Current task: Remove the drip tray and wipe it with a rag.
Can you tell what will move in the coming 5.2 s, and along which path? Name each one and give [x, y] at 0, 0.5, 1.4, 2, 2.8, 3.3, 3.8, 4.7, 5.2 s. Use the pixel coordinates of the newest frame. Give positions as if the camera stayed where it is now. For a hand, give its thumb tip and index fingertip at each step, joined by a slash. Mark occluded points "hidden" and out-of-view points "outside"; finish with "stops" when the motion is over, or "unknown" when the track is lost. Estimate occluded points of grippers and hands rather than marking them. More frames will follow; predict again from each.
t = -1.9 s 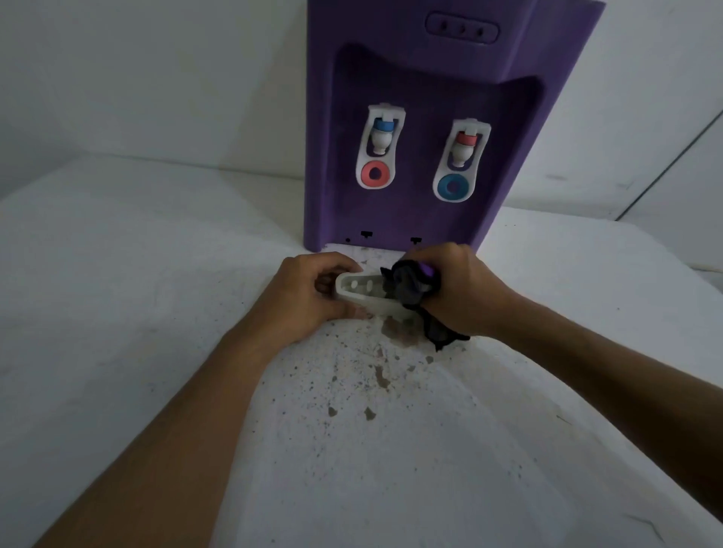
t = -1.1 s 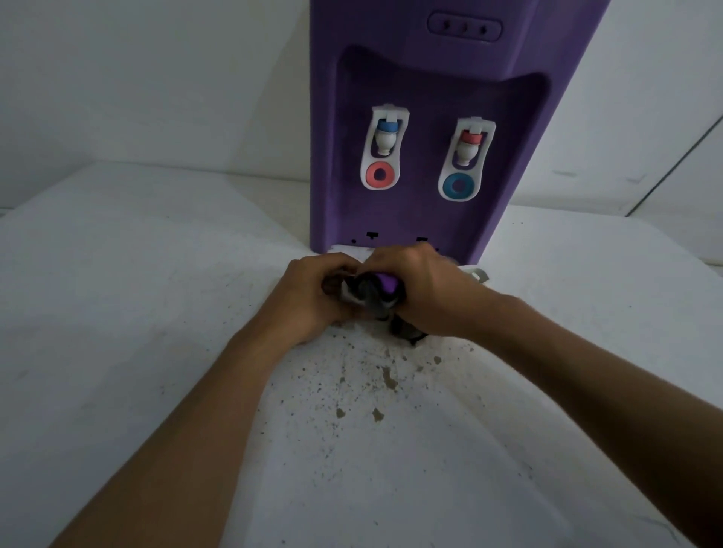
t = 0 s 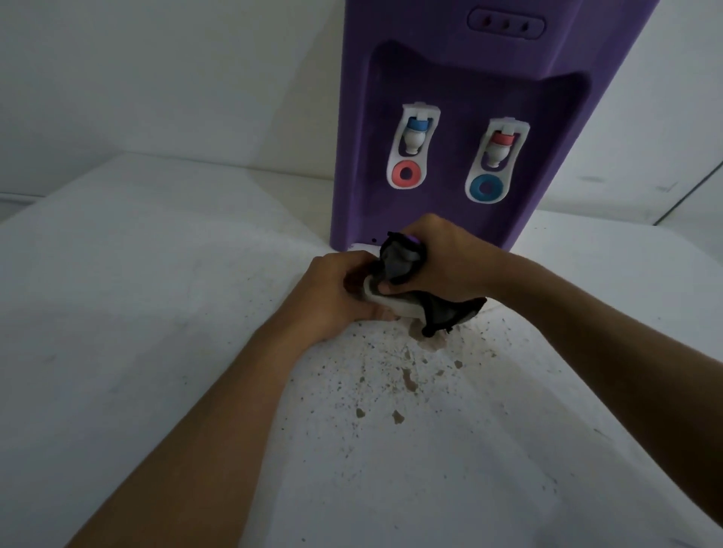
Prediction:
white slotted drip tray: [412, 304] [406, 303] [418, 302] [425, 301] [432, 298] [431, 298] [431, 298] [436, 299] [440, 299]
purple and gray rag with black trim: [423, 282] [401, 285] [407, 296] [461, 300] [490, 297] [496, 296] [496, 298] [501, 300] [530, 298]
right hand: [381, 290]/[390, 275] [373, 291]/[375, 280] [388, 287]/[389, 290] [445, 286]/[435, 297] [474, 294]/[456, 287] [448, 294]/[462, 287] [455, 295]/[462, 286] [473, 301]/[470, 294] [496, 305]/[491, 292]

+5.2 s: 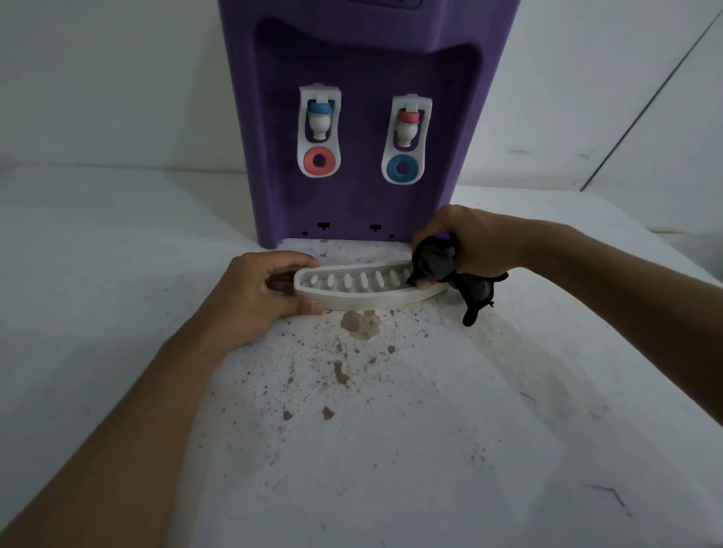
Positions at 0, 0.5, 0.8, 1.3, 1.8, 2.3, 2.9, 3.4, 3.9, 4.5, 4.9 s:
purple and gray rag with black trim: [454, 275] [453, 274] [475, 263] [476, 263] [496, 250] [467, 268] [474, 281] [469, 268] [501, 255] [475, 240] [385, 271]
right hand: [425, 285]/[417, 273] [424, 288]/[415, 277] [464, 258]/[442, 261] [464, 262]/[443, 265] [458, 243]/[472, 239] [429, 258]/[444, 240] [443, 273]/[453, 263] [442, 261]/[449, 251] [472, 263]/[472, 248] [450, 248]/[442, 226] [340, 277]/[347, 259]

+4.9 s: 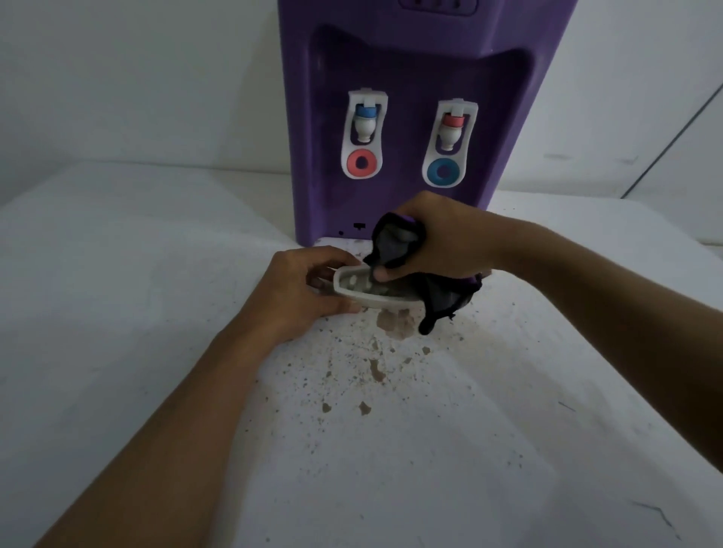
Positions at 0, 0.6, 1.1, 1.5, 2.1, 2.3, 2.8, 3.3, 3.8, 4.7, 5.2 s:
white slotted drip tray: [398, 292] [351, 297] [399, 281] [404, 277] [405, 285] [407, 283] [382, 287] [404, 292] [404, 283] [409, 277] [410, 277]
purple and gray rag with black trim: [423, 272] [384, 285] [375, 291] [374, 294] [503, 274] [554, 269] [417, 277] [335, 281] [325, 296] [329, 300] [337, 300]
left hand: [363, 309]/[362, 262] [351, 309]/[347, 250] [354, 305]/[347, 250] [348, 303]/[346, 247] [360, 311]/[358, 264] [359, 311]/[359, 267] [364, 308]/[358, 265] [351, 241]/[336, 225] [341, 260]/[341, 230] [348, 260]/[326, 244] [371, 275]/[352, 250]
right hand: [378, 276]/[385, 259] [344, 270]/[369, 250] [337, 272]/[359, 253] [333, 276]/[351, 262] [455, 268]/[474, 241] [500, 263]/[528, 247] [390, 252]/[402, 237] [395, 219]/[380, 219] [414, 306]/[416, 260] [420, 302]/[430, 253] [418, 298]/[426, 251]

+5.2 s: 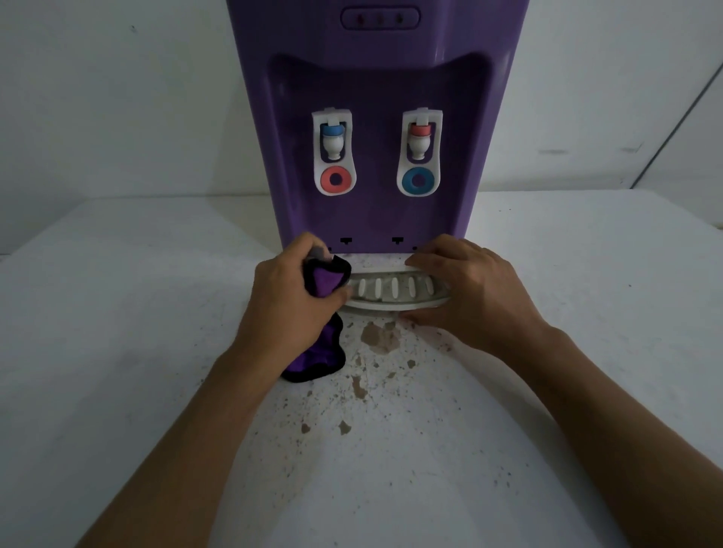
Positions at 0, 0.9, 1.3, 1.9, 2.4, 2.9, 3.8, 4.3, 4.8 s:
purple and gray rag with black trim: [319, 318] [320, 312] [324, 318] [322, 321] [311, 310] [317, 311] [337, 316] stops
left hand: [352, 290]/[329, 266] [330, 282]/[335, 265] [320, 308]/[345, 267] [320, 307]/[341, 277] [337, 285]/[329, 257] [333, 271]/[329, 258] [348, 292]/[355, 270] [342, 299]/[358, 260] [351, 293]/[357, 264]

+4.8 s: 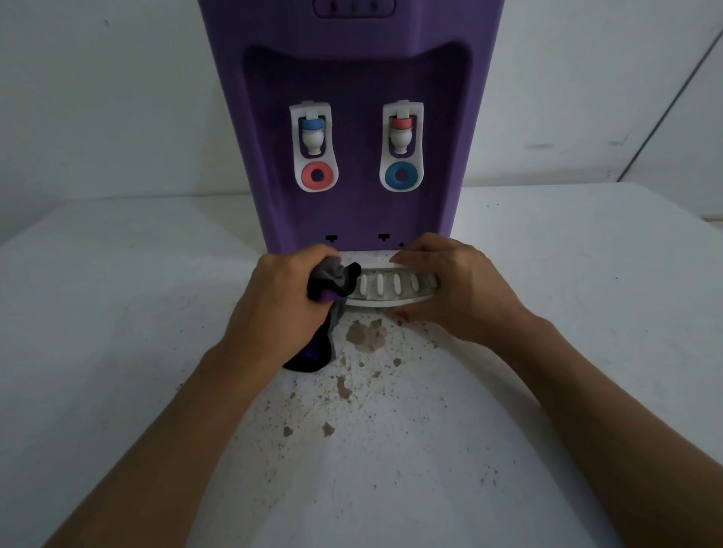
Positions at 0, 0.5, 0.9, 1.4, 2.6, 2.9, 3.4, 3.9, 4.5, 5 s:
purple and gray rag with black trim: [324, 310] [327, 307] [330, 318] [312, 304] [333, 312] [325, 316] [330, 311] [342, 309] [345, 308] [345, 320]
left hand: [336, 291]/[341, 262] [335, 296]/[347, 261] [327, 302]/[345, 272] [329, 274]/[325, 245] [355, 278]/[332, 265] [355, 280]/[323, 268] [353, 280]/[340, 262] [352, 285]/[353, 265] [346, 281]/[348, 263] [342, 301]/[361, 267]

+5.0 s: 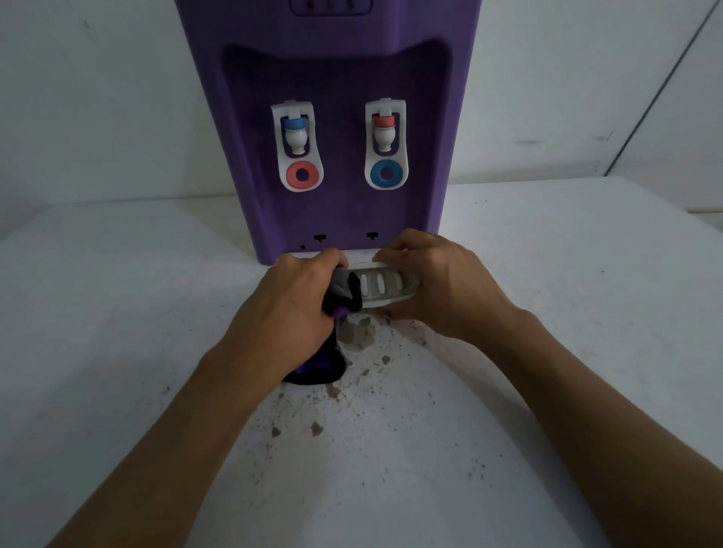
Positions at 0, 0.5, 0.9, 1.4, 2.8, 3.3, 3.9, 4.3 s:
white slotted drip tray: [366, 285] [358, 285] [382, 289] [371, 285] [375, 289] [388, 283] [396, 283] [379, 284]
purple and gray rag with black trim: [333, 320] [289, 299] [357, 302] [339, 308] [348, 304] [350, 307] [361, 310] [338, 315]
left hand: [329, 301]/[348, 266] [304, 255]/[290, 230] [371, 290]/[362, 250] [360, 279]/[341, 252] [362, 281]/[352, 248] [345, 287]/[355, 241] [346, 298]/[360, 222] [334, 302]/[347, 245]

